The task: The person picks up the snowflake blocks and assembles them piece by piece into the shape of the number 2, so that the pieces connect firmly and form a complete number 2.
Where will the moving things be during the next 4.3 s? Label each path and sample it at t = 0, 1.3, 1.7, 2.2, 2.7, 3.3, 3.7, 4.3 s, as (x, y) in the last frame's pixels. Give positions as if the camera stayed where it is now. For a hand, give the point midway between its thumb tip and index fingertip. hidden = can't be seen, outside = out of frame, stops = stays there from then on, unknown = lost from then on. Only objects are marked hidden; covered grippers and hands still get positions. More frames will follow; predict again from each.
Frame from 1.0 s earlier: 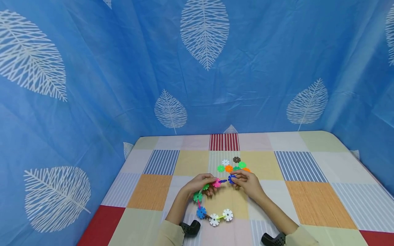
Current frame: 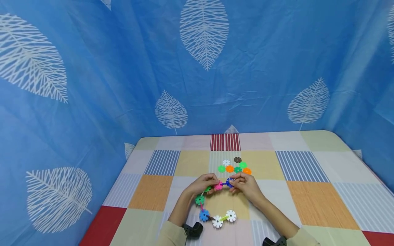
light green snowflake block: (222, 169) (234, 177) (233, 180) stops

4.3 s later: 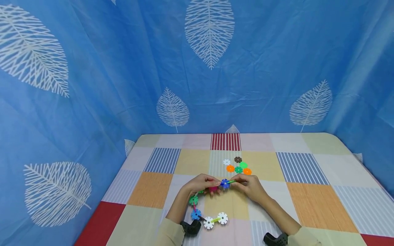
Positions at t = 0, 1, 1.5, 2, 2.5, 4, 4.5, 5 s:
multicolored snowflake block chain: (194, 201) (193, 199) (193, 199) (194, 200) (194, 201) (187, 197) (203, 186) (222, 176)
dark blue snowflake block: (225, 184) (224, 181) (223, 180) (225, 182) (224, 184) (217, 178) (234, 177) (246, 180)
light green snowflake block: (232, 181) (230, 181) (230, 179) (231, 183) (231, 183) (223, 177) (241, 178) (243, 183)
orange snowflake block: (247, 172) (237, 179) (238, 179) (237, 182) (236, 182) (229, 177) (247, 179) (255, 181)
white snowflake block: (227, 162) (227, 162) (227, 162) (227, 162) (227, 162) hidden (271, 176) (278, 179)
orange snowflake block: (230, 169) (230, 169) (230, 169) (230, 169) (230, 169) hidden (274, 182) (279, 187)
left hand: (222, 185) (221, 182) (220, 181) (222, 183) (223, 185) (214, 179) (231, 176) (242, 167)
right hand: (233, 183) (238, 176) (238, 177) (237, 180) (236, 179) (228, 164) (271, 174) (243, 179)

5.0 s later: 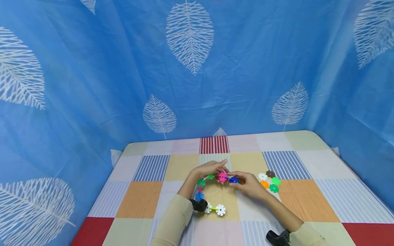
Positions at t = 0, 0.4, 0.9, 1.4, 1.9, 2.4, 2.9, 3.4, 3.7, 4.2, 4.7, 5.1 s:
multicolored snowflake block chain: (210, 178) (222, 162) (227, 165) (229, 164) (230, 166) stops
dark blue snowflake block: (234, 180) (242, 174) (236, 186) (222, 187) (222, 187) (222, 187) (223, 187) (224, 185) stops
light green snowflake block: (231, 184) (233, 188) (236, 193) (218, 192) (218, 192) (218, 192) (220, 191) (221, 189) stops
orange snowflake block: (242, 181) (248, 177) (235, 199) (215, 198) (215, 198) (215, 198) (215, 196) stops
brown snowflake block: (270, 174) (270, 174) (270, 174) (270, 174) (271, 174) (271, 173) (230, 190) (223, 193) stops
left hand: (229, 168) (208, 162) (210, 177) (206, 168) (200, 174) (204, 180) (219, 198) (219, 195) stops
right hand: (231, 179) (238, 172) (236, 187) (226, 193) (268, 170) (270, 173) (233, 191) (227, 195) stops

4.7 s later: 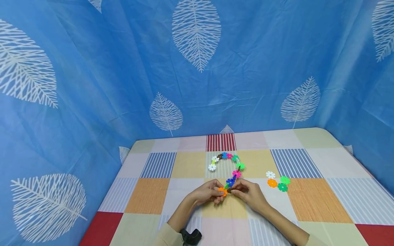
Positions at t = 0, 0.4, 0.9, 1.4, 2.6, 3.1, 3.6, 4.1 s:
right hand: (233, 192) (234, 193) (233, 195) (241, 171) (247, 169) (272, 182) (273, 179) (274, 176)

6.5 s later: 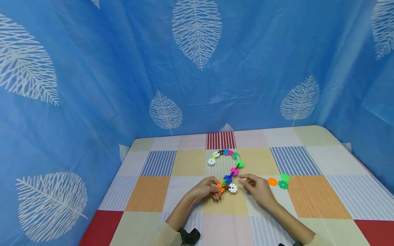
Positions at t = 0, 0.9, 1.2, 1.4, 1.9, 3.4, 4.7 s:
orange snowflake block: (273, 182) (246, 184) (242, 185) stops
light green snowflake block: (285, 178) (285, 178) (285, 178) (285, 178) (285, 178) (265, 180) (246, 186)
right hand: (243, 180) (249, 186) (243, 187) (243, 189) (242, 192) (267, 178) (247, 185)

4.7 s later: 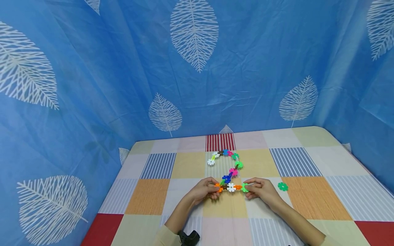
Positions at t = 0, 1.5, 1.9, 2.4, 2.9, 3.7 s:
dark green snowflake block: (283, 187) (282, 186) (270, 186) (253, 185) (252, 186) (252, 189)
right hand: (246, 186) (286, 185) (271, 188) (254, 188) (253, 190) (252, 192)

